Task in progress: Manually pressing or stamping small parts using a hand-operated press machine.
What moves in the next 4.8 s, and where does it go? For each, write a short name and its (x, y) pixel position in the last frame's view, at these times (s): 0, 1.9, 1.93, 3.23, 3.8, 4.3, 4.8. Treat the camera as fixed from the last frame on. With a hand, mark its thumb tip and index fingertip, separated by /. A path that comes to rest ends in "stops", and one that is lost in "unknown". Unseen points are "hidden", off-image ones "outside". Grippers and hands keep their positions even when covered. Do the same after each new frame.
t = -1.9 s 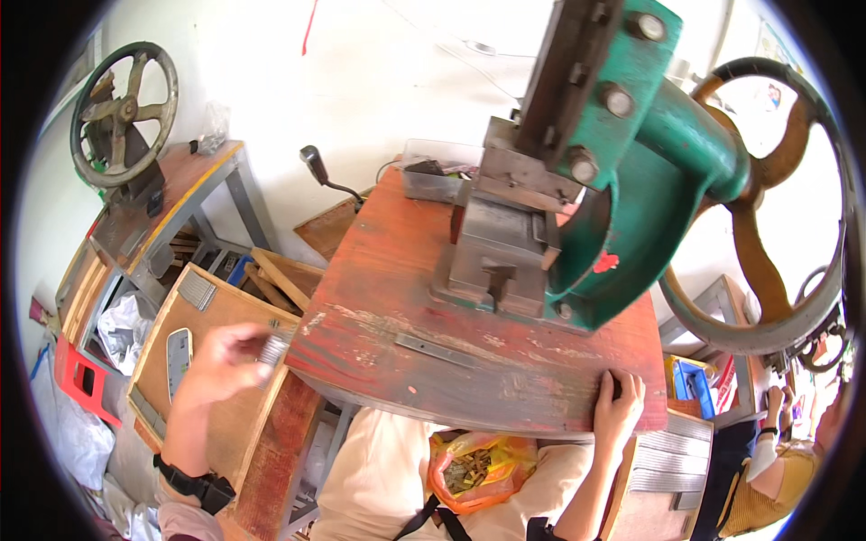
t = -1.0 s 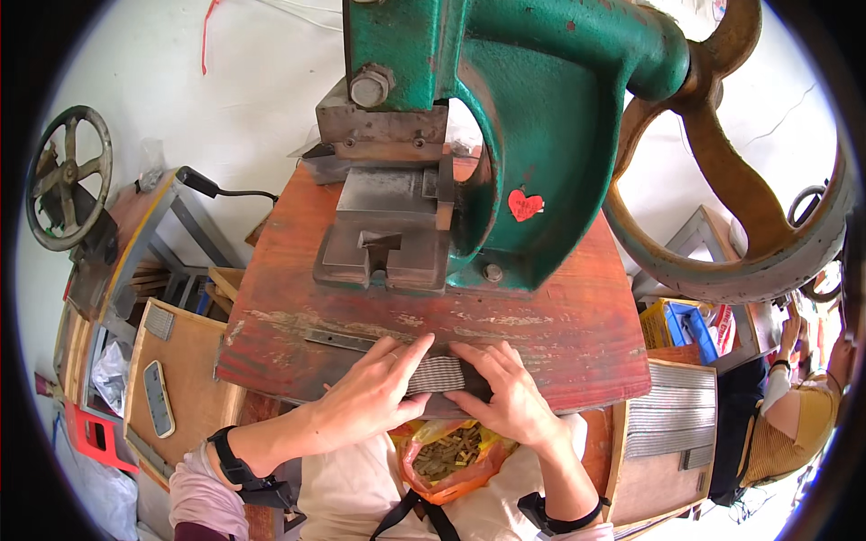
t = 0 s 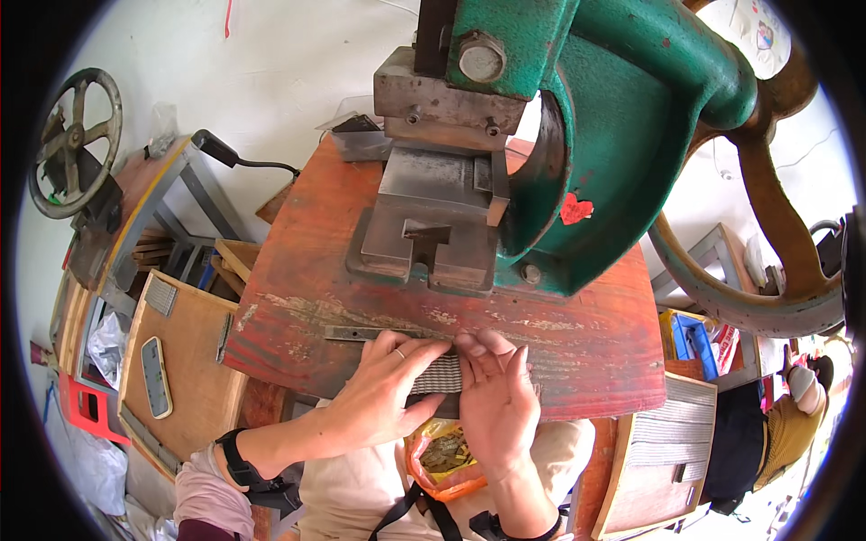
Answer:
stack of small metal strips: (438, 375) (422, 234) (425, 216) (440, 165) (439, 166) (452, 169) (446, 168)
flat metal bar with holes: (356, 334) (356, 334) (356, 334) (438, 187) (439, 189) (451, 192) (448, 192)
left hand: (437, 400)/(445, 345) (404, 281)/(354, 155) (405, 257)/(350, 135) (405, 188)/(394, 167) (405, 187)/(394, 155) (418, 191)/(410, 154) (418, 185)/(409, 159)
right hand: (527, 351)/(485, 332) (448, 284)/(508, 185) (448, 261)/(511, 172) (482, 221)/(527, 162) unknown

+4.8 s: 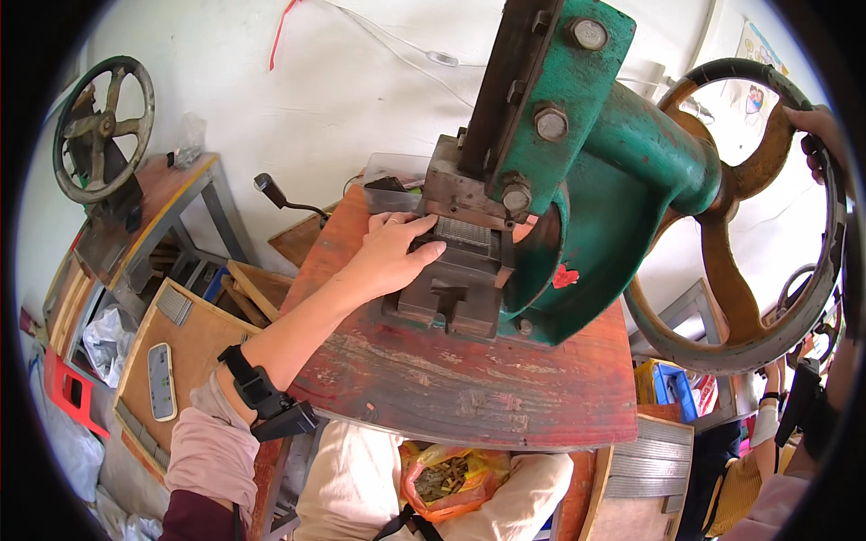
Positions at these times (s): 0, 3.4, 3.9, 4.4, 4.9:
stack of small metal strips: (463, 234) (390, 370) (445, 464) hidden hidden
flat metal bar with holes: (464, 256) hidden (376, 367) stops
left hand: (440, 247)/(432, 222) (368, 323)/(428, 336) (438, 433)/(475, 445) (436, 462)/(442, 473) (214, 349)/(209, 347)
right hand: (786, 117)/(797, 133) (820, 236)/(830, 243) (574, 387)/(597, 370) (572, 384)/(586, 369) (578, 379)/(592, 377)

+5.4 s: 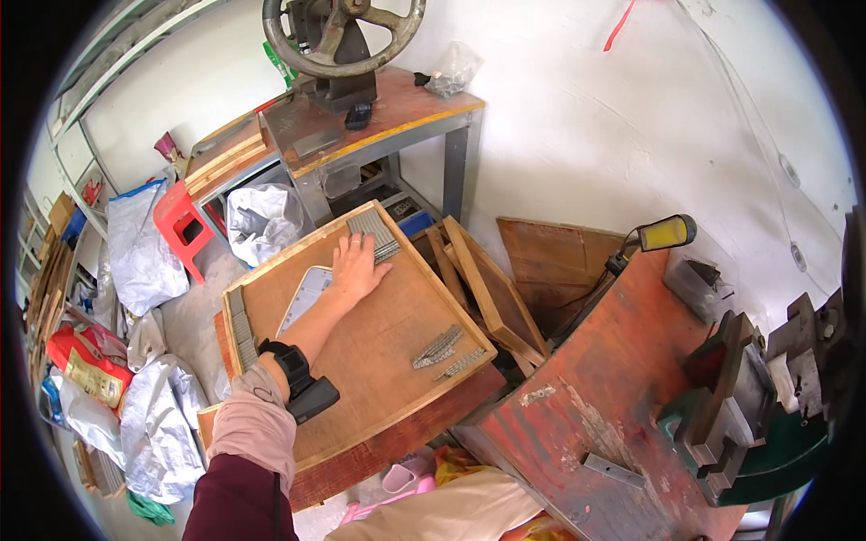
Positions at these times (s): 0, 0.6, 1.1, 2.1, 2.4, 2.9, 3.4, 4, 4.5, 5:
stack of small metal strips: (380, 245) (379, 238) (395, 274) outside (646, 528) (652, 528) (650, 523) stops
left hand: (384, 263)/(372, 240) (378, 259)/(375, 240) (389, 290)/(384, 265) outside/(621, 510) (609, 528)/(642, 504) (611, 529)/(655, 500) (612, 532)/(657, 495) stops
right hand: (702, 537)/(705, 537) (701, 539)/(706, 539) (702, 538)/(705, 540) (693, 537)/(698, 534) (690, 540)/(697, 536) outside/(678, 511) (627, 537)/(674, 501) (690, 530)/(697, 519) (663, 529)/(668, 523) (655, 520)/(659, 513)

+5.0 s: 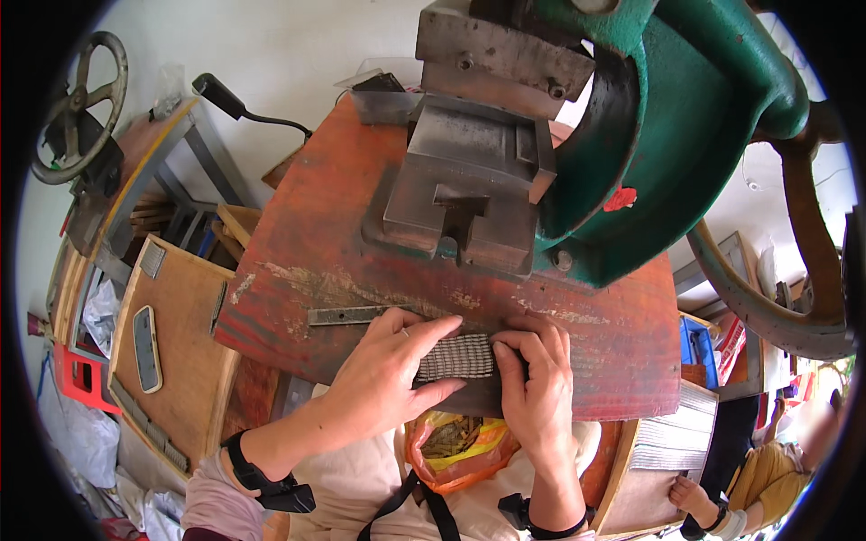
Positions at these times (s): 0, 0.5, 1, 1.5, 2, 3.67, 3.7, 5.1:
single thin metal strip: hidden hidden hidden (440, 341) (416, 360) (109, 422) (105, 428) hidden
left hand: (456, 387)/(457, 318) (458, 387)/(458, 320) (433, 390)/(435, 318) (401, 347)/(409, 327) (363, 367)/(377, 354) (125, 443)/(121, 432) (112, 439)/(109, 429) (143, 491)/(143, 490)
right hand: (504, 349)/(503, 338) (495, 347)/(497, 336) (498, 352)/(502, 329) (526, 340)/(525, 332) (536, 362)/(540, 350) (401, 509)/(394, 482) (408, 505)/(401, 477) (506, 427)/(525, 386)

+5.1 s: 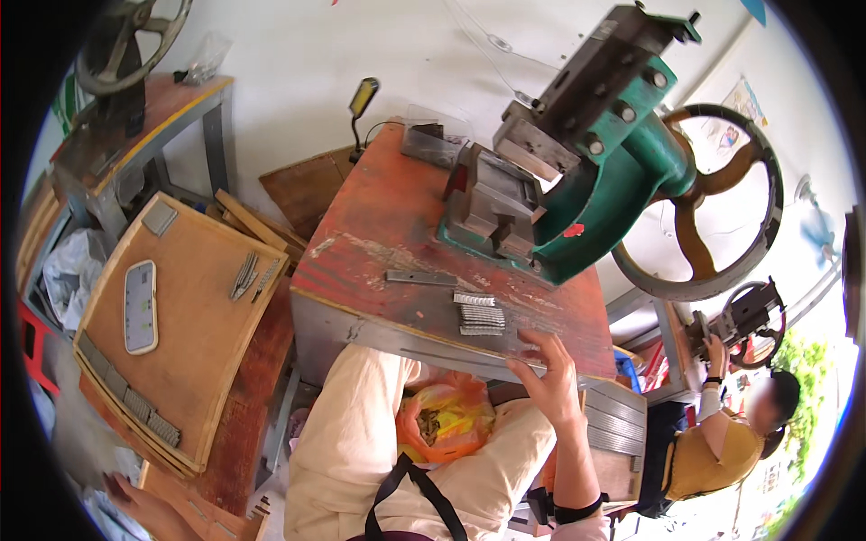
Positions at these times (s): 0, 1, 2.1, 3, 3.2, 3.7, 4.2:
stack of small metal strips: (480, 315) (486, 313) (479, 318) (492, 188) (496, 186) (503, 180) (495, 182)
flat metal bar with holes: (421, 277) (421, 277) (421, 277) (421, 277) (433, 279) (503, 185) (502, 198)
left hand: (111, 472)/(108, 472) (466, 334)/(477, 298) (459, 337)/(469, 294) (440, 211)/(436, 165) (410, 300)/(408, 273) (477, 194)/(473, 175) (478, 190)/(465, 168)
right hand: (513, 363)/(524, 331) (505, 313)/(509, 290) (480, 338)/(492, 294) (502, 198)/(533, 181) (508, 196)/(537, 180) (514, 209)/(545, 184) (649, 332)/(664, 299)

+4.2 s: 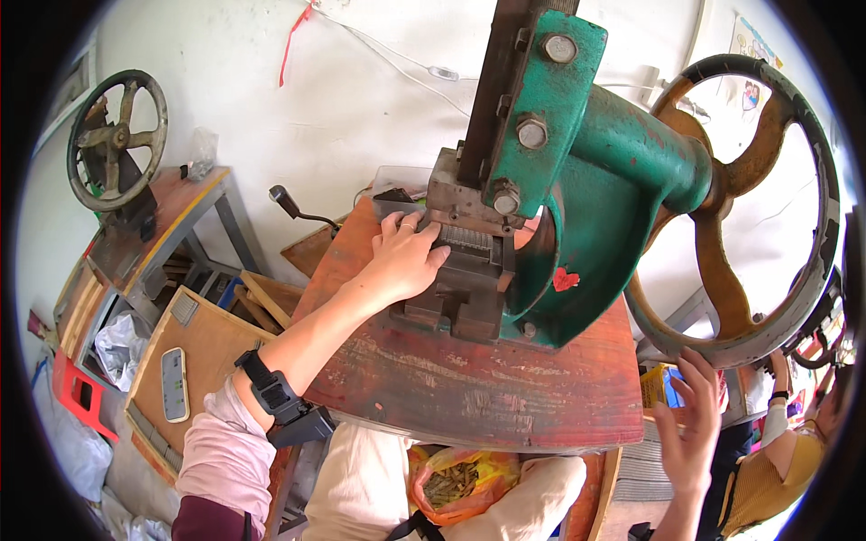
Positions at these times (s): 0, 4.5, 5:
stack of small metal strips: (465, 239) (425, 370) hidden
flat metal bar with holes: (467, 262) hidden (396, 348)
left hand: (445, 254)/(433, 229) (424, 333)/(462, 353) (467, 481)/(461, 476)
right hand: (662, 408)/(684, 363) (815, 247)/(838, 238) (572, 399)/(580, 389)

